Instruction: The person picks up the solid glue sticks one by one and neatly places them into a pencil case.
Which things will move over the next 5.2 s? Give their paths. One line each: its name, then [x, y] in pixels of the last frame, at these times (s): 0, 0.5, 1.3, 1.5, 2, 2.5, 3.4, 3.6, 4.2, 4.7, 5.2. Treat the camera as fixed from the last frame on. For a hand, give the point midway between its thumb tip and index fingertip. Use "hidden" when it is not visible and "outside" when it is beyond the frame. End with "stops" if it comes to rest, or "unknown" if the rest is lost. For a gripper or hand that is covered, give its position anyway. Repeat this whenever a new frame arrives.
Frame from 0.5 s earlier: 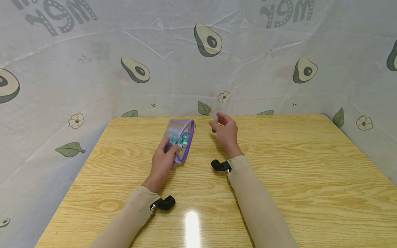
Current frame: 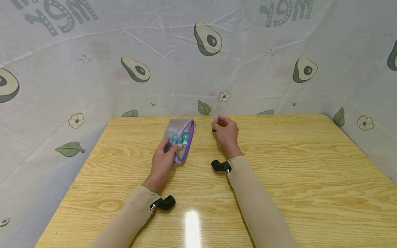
dark glue stick with pale cap: [215, 124] [215, 123] [208, 124] [203, 125] [198, 127] [193, 129] hidden hidden hidden hidden hidden
right hand: [218, 120] [218, 121] [211, 121] [207, 122] [201, 124] [196, 127] [192, 132] [192, 131] [191, 128] [195, 128] [198, 128]

